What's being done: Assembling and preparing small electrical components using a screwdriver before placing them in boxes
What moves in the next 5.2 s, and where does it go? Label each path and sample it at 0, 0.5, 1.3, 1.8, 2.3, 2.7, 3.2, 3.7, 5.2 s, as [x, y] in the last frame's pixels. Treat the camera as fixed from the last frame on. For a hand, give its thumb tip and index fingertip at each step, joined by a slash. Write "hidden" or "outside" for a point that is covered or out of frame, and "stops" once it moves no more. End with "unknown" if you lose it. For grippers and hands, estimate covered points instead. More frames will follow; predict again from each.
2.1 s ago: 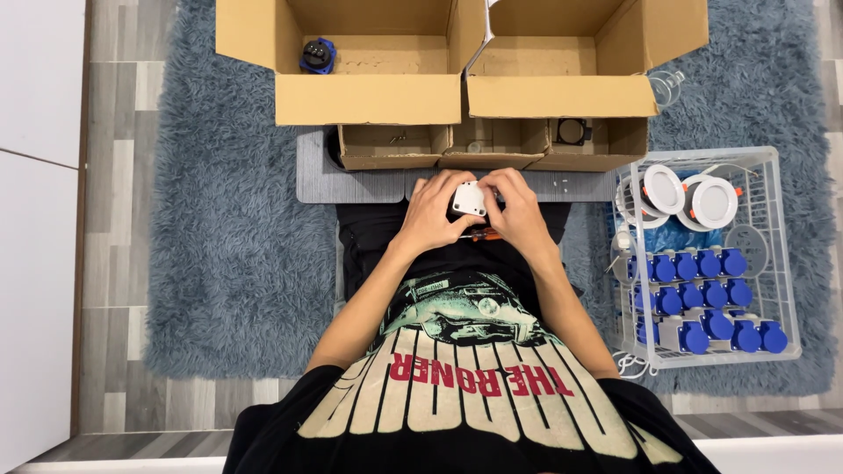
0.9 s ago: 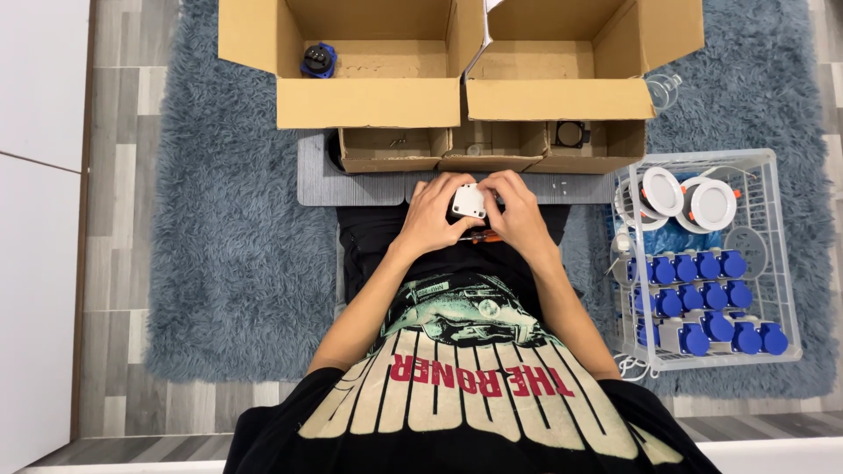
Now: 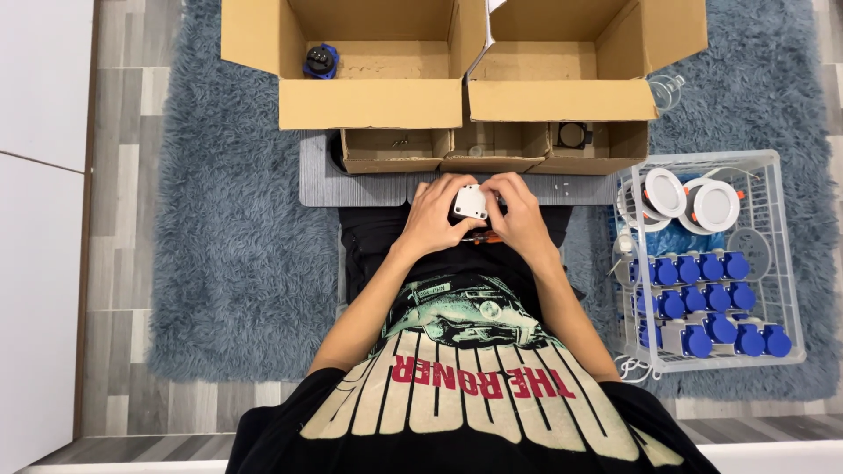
white plastic socket housing: [470, 203] [470, 202] [457, 215] [459, 215] [455, 217] stops
left hand: [484, 226]/[475, 184] [482, 227]/[470, 184] [458, 234]/[455, 202] [455, 243]/[446, 185] [451, 236]/[451, 196] [450, 238]/[449, 199] [445, 233]/[446, 195] [441, 224]/[448, 200] [454, 246]/[452, 203]
right hand: [488, 191]/[482, 190] [497, 188]/[493, 184] [490, 199]/[483, 188] [464, 236]/[471, 195] [468, 235]/[472, 192] [466, 240]/[468, 192] [461, 243]/[467, 189] [454, 247]/[454, 202] unknown

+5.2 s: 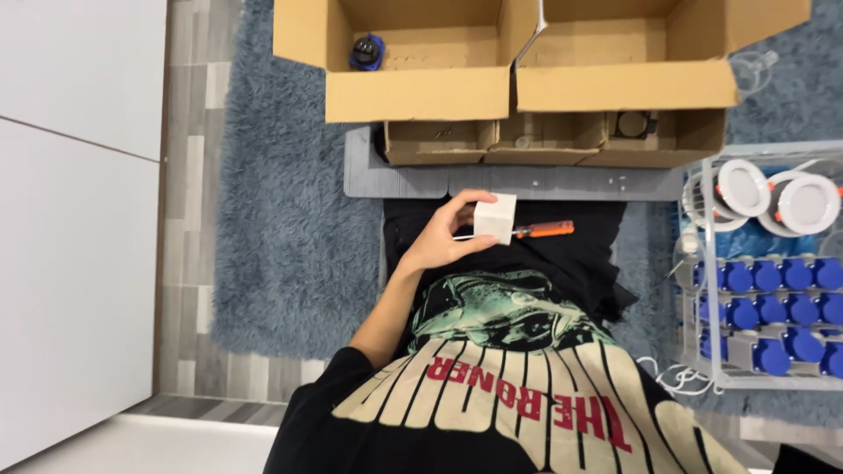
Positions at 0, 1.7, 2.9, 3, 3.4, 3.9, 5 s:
white plastic socket housing: [494, 219] [483, 218] [557, 33] [550, 32] [541, 26] [533, 21] [533, 21]
white socket with blue cap: [760, 355] hidden hidden hidden hidden hidden [727, 349]
left hand: [496, 245]/[496, 200] [471, 240]/[473, 215] [491, 217]/[495, 198] [491, 216]/[495, 197] [495, 214]/[498, 199] stops

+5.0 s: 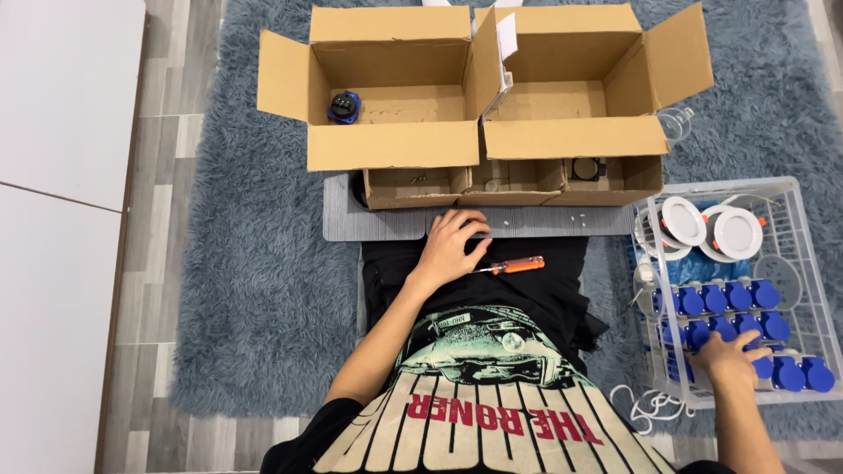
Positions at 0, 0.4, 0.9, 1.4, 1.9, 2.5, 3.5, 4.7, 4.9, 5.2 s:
white socket with blue cap: [705, 370] [708, 371] [603, 264] [474, 233] [469, 230] [468, 231] [468, 231] [468, 231] [473, 232] [479, 236]
left hand: [487, 242]/[485, 234] [488, 242]/[486, 234] [492, 247]/[494, 228] [464, 239]/[473, 219] [465, 230]/[463, 219] [459, 231]/[467, 217] [465, 230]/[464, 220] [476, 230]/[470, 217] [468, 230]/[474, 220] [489, 215]/[493, 210]
right hand: [703, 348]/[725, 340] [716, 387]/[729, 367] [601, 286]/[601, 248] [468, 251]/[476, 219] [462, 245]/[470, 214] stops

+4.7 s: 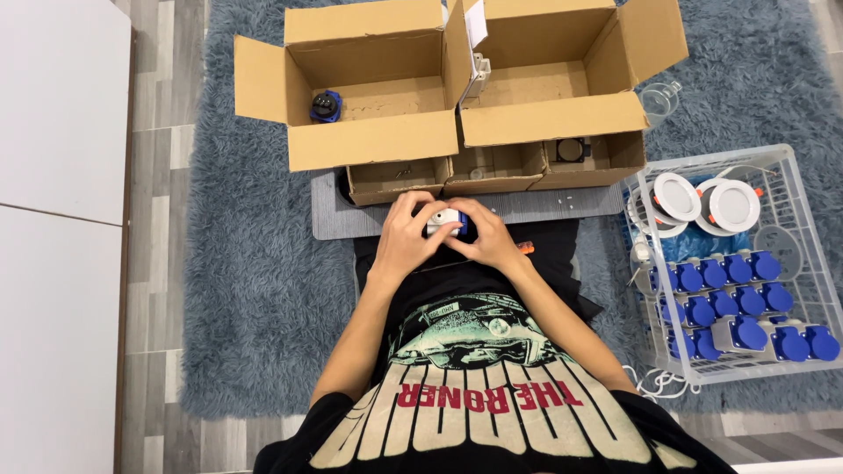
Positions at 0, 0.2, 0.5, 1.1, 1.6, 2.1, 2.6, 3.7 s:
orange-handled screwdriver: [523, 249] [523, 249] [523, 249] [523, 249] [483, 259] [490, 261] [541, 239] [538, 238]
left hand: [454, 221]/[447, 208] [445, 220]/[451, 211] [464, 205]/[467, 199] [475, 215]/[466, 211] [457, 234]/[455, 219] [454, 232]/[451, 220] stops
right hand: [443, 237]/[449, 205] [443, 237]/[450, 206] [442, 238]/[452, 208] [443, 239]/[452, 211] [482, 256]/[485, 236] [502, 269]/[500, 252] [563, 238]/[560, 228] [558, 234]/[553, 233]

